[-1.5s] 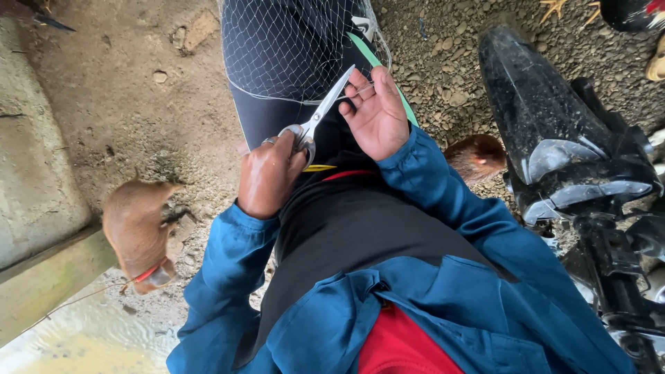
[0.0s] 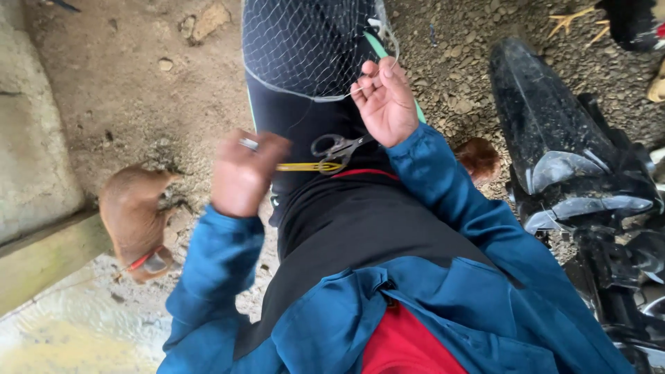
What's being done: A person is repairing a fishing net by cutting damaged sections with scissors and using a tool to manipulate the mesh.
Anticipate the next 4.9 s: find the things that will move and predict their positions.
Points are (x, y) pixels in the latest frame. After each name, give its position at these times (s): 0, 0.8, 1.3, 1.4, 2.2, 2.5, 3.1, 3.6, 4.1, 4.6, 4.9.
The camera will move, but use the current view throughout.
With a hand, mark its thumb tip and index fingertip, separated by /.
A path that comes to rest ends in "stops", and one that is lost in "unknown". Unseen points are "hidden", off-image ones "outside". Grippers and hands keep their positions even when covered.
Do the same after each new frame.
yellow netting needle: (299, 166) (299, 166) (299, 166) (299, 166) (254, 204) (169, 165) (297, 55) (318, 33) (342, 59) (417, 174) (553, 289)
white mesh fishing net: (310, 50) (314, 51) (311, 50) (312, 48) (309, 45) (307, 48) (329, 35) (341, 30) (333, 19) (309, 40) (309, 44)
left hand: (277, 155)/(286, 144) (358, 135)/(358, 126) (331, 162)/(324, 167) (334, 164)/(332, 166) (244, 200)/(247, 194) (204, 156)/(189, 138) (308, 55)/(327, 44) (333, 49)/(329, 49) (347, 78)/(341, 78) (425, 180)/(417, 175) (517, 271)/(557, 272)
right hand: (387, 73)/(387, 72) (379, 69)/(377, 69) (370, 71)/(371, 63) (370, 71)/(371, 64) (382, 61)/(381, 62) (381, 66)/(360, 58) (387, 70)/(386, 63) (390, 74)/(388, 72) (386, 79)/(381, 75) (384, 77)/(377, 77) (382, 77)/(373, 67)

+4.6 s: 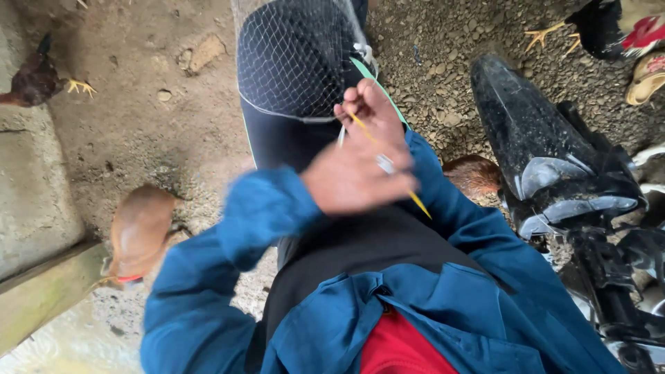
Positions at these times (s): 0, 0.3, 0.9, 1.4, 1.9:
yellow netting needle: (387, 162) (528, 261) (648, 331) hidden hidden
white mesh fishing net: (298, 62) (297, 66) (296, 62) (291, 62) (285, 62)
left hand: (409, 180)/(402, 176) (502, 261)/(537, 256) (586, 311)/(632, 299) (625, 305)/outside (613, 269)/(649, 264)
right hand: (369, 92)/(363, 92) (367, 91)/(358, 82) (361, 97)/(354, 88) (355, 108)/(355, 97) (351, 105)/(354, 96)

